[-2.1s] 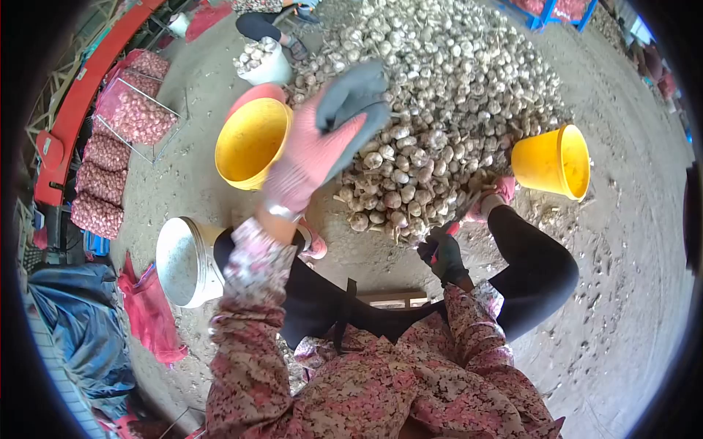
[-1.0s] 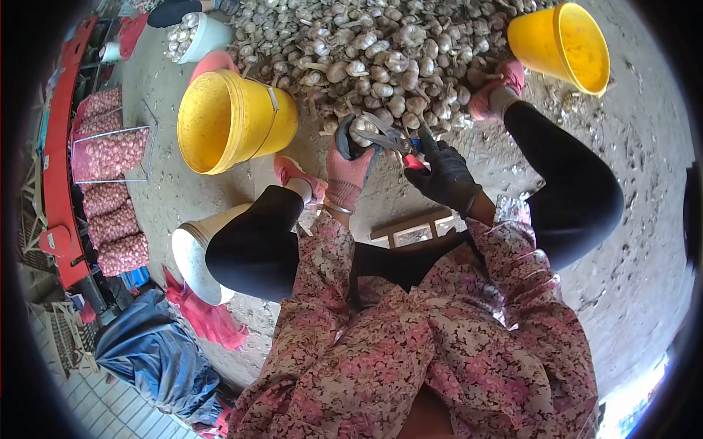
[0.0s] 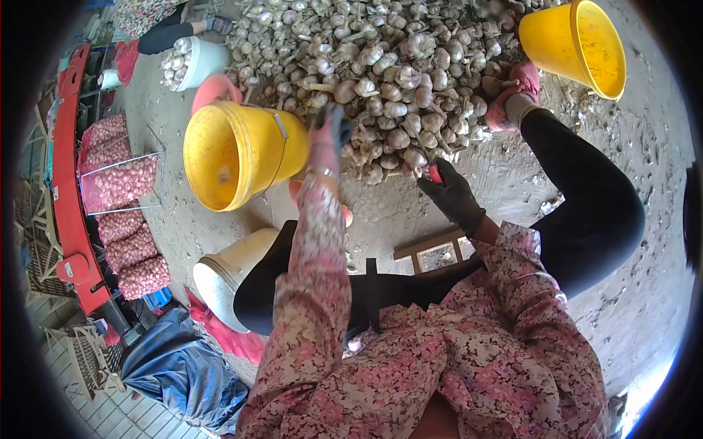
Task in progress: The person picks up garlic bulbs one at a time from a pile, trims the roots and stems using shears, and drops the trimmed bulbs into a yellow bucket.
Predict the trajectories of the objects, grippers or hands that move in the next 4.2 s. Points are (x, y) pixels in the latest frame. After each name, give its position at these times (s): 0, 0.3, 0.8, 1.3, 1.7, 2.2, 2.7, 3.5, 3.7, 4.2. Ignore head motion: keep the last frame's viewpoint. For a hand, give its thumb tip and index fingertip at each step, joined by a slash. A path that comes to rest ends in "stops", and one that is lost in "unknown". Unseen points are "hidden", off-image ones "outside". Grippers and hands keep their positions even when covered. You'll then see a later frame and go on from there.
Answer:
red and blue handled shears: (429, 165) (434, 153) (416, 181) (420, 193) (430, 200) (427, 196) (426, 161) (417, 182) (418, 204) (446, 173)
garlic bulb: hidden (363, 86) (375, 166) (386, 184) (359, 170) (397, 185) hidden hidden hidden hidden
garlic bulb: (345, 92) (345, 92) (345, 92) (345, 92) (345, 92) (345, 92) (345, 92) (376, 161) (389, 188) (398, 191)
left hand: (338, 107)/(336, 106) (373, 87)/(351, 87) (388, 181)/(372, 153) (397, 199)/(384, 178) (360, 182)/(367, 171) (404, 198)/(400, 176) (324, 112)/(307, 95) (390, 178)/(370, 147) (403, 205)/(380, 168) (407, 215)/(402, 180)
right hand: (421, 183)/(433, 161) (431, 173)/(446, 151) (427, 203)/(440, 164) (431, 207)/(435, 198) (426, 220)/(435, 199) (428, 214)/(437, 194) (413, 177)/(416, 181) (426, 203)/(440, 162) (425, 219)/(433, 190) (440, 184)/(445, 181)

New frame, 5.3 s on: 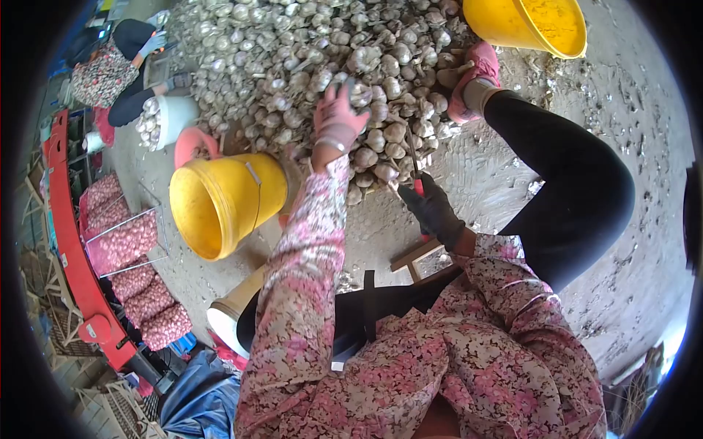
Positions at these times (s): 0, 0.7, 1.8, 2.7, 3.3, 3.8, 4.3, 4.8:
red and blue handled shears: (415, 173) (400, 190) (352, 204) (380, 222) (415, 195) (419, 169) (409, 185) (380, 215)
garlic bulb: (343, 86) (370, 173) (307, 207) (343, 218) (245, 239) hidden hidden hidden
garlic bulb: hidden hidden hidden hidden hidden (371, 97) (379, 162) (341, 202)
left hand: (366, 110)/(349, 79) (351, 187)/(361, 161) (296, 218)/(302, 202) (318, 220)/(334, 205) (238, 250)/(246, 226) (382, 119)/(368, 97) (384, 171)/(379, 162) (360, 205)/(336, 190)
right hand: (402, 190)/(408, 182) (405, 212)/(420, 170) (358, 221)/(361, 209) (393, 234)/(392, 197) (396, 202)/(396, 209) (406, 175)/(406, 182) (398, 202)/(405, 204) (391, 233)/(393, 195)

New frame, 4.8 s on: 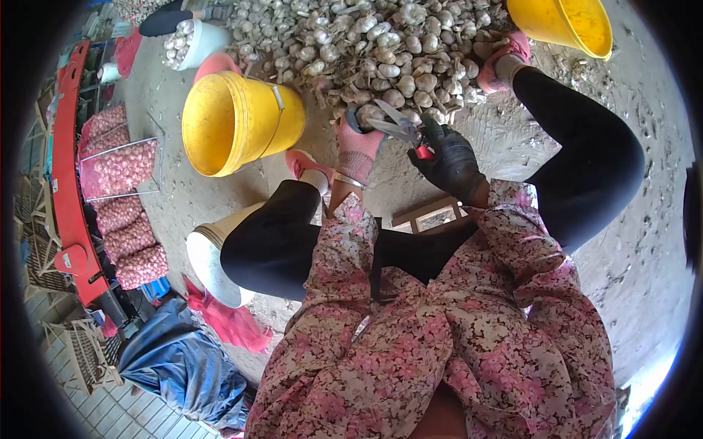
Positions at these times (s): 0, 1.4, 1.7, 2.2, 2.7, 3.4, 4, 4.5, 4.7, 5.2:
red and blue handled shears: (409, 133) (439, 132) (420, 132) (422, 142) (441, 115) (418, 126) (409, 140) (400, 148) (402, 159) (426, 150)
garlic bulb: hidden (393, 98) (371, 105) (324, 123) hidden hidden hidden hidden hidden hidden
garlic bulb: hidden hidden hidden hidden (383, 55) (394, 114) (378, 144) (367, 137) (368, 141) (394, 150)
left hand: (388, 123)/(367, 105) (398, 106)/(382, 85) (354, 110)/(370, 105) (304, 130)/(319, 117) (394, 60)/(371, 50) (385, 114)/(395, 111) (363, 136)/(375, 129) (380, 143)/(358, 126) (383, 153)/(358, 131) (413, 160)/(392, 136)
right hand: (415, 154)/(425, 116) (423, 140)/(428, 150) (410, 148)/(416, 154) (412, 152)/(414, 162) (425, 120)/(424, 128) (408, 146)/(409, 147) (400, 159)/(404, 151) (412, 167)/(417, 124) (408, 179)/(416, 142) (422, 159)/(430, 162)

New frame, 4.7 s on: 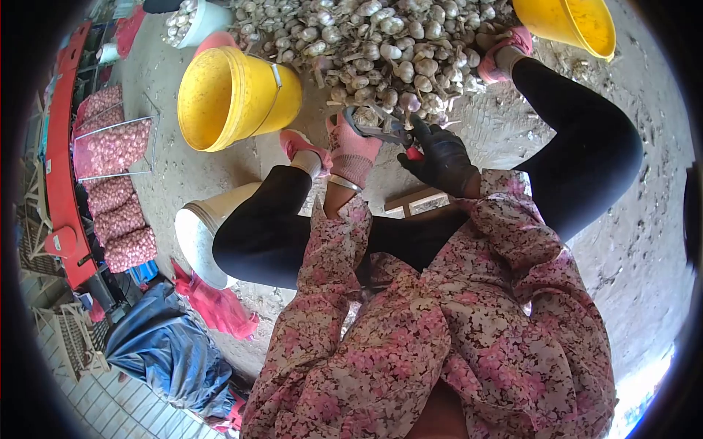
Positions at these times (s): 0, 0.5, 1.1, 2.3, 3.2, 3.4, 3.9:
red and blue handled shears: (400, 136) (424, 132) (441, 109) (435, 124) (422, 92) (414, 110) (410, 139)
garlic bulb: (366, 117) (392, 127) hidden hidden hidden hidden hidden
garlic bulb: hidden hidden (374, 50) (365, 100) hidden hidden hidden
garlic bulb: hidden hidden hidden hidden (375, 58) (382, 93) (379, 128)
left hand: (381, 130)/(357, 107) (411, 137)/(391, 113) (388, 53)/(365, 48) (366, 106)/(370, 95) (385, 70)/(374, 52) (385, 106)/(377, 86) (395, 140)/(381, 120)
right hand: (405, 156)/(415, 120) (419, 140)/(427, 145) (427, 115)/(425, 126) (420, 132)/(412, 143) (418, 105)/(435, 85) (416, 125)/(434, 95) (424, 151)/(427, 144)

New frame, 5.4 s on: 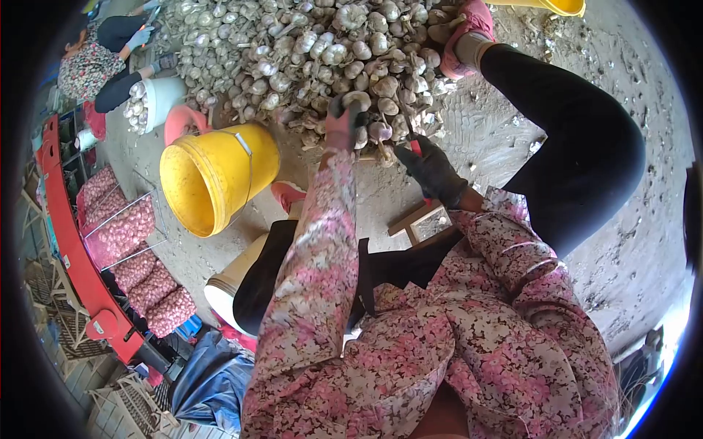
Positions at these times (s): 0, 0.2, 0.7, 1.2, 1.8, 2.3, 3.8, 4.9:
red and blue handled shears: (412, 136) (394, 142) (396, 176) (398, 147) (381, 157) (382, 181) (401, 152) (362, 165)
garlic bulb: (356, 102) (335, 126) (281, 193) hidden hidden hidden hidden hidden
small white garlic bulb: hidden hidden hidden hidden (349, 137) (321, 160) (219, 191) hidden
left hand: (358, 101)/(351, 94) (324, 140)/(337, 128) (271, 204)/(278, 187) (321, 118)/(325, 124) (358, 149)/(342, 135) (329, 183)/(321, 170) (269, 153)/(269, 140) (345, 162)/(319, 140)
right hand: (397, 151)/(405, 148) (391, 164)/(403, 140) (383, 191)/(389, 168) (383, 161)/(387, 163) (378, 176)/(387, 162) (376, 201)/(386, 201) (389, 166)/(402, 175) (373, 180)/(374, 135)

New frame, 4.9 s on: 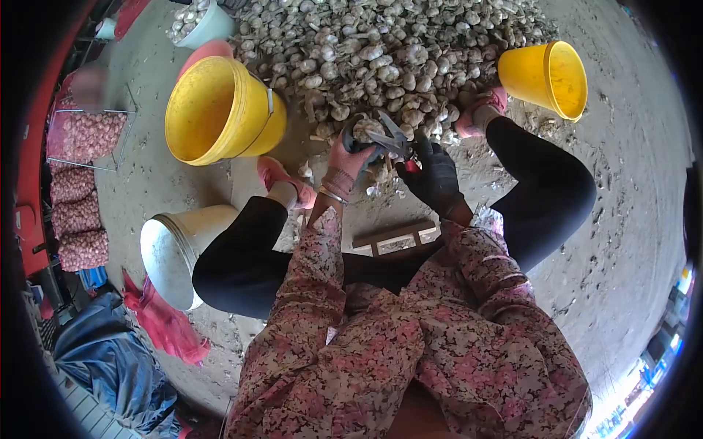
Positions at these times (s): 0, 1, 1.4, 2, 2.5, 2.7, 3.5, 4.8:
red and blue handled shears: (400, 149) (399, 175) (397, 177) (402, 160) (404, 147) (416, 123) (396, 167) (402, 181)
small white garlic bulb: hidden (323, 168) (323, 168) (308, 161) hidden hidden hidden hidden
garlic bulb: (367, 131) (374, 158) (264, 132) hidden hidden hidden hidden hidden
large garlic bulb: hidden hidden hidden hidden hidden (307, 89) (365, 146) (371, 162)
left hand: (373, 148)/(360, 122) (372, 165)/(380, 153) (265, 137)/(264, 124) (320, 151)/(308, 150) (288, 80)/(268, 75) (316, 96)/(308, 105) (376, 167)/(363, 135) (372, 174)/(373, 159)
right hand: (402, 165)/(421, 131) (387, 192)/(388, 191) (384, 181)/(383, 190) (389, 166)/(389, 172) (398, 147)/(388, 150) (417, 129)/(400, 131) (398, 187)/(414, 154) (394, 196)/(395, 202)

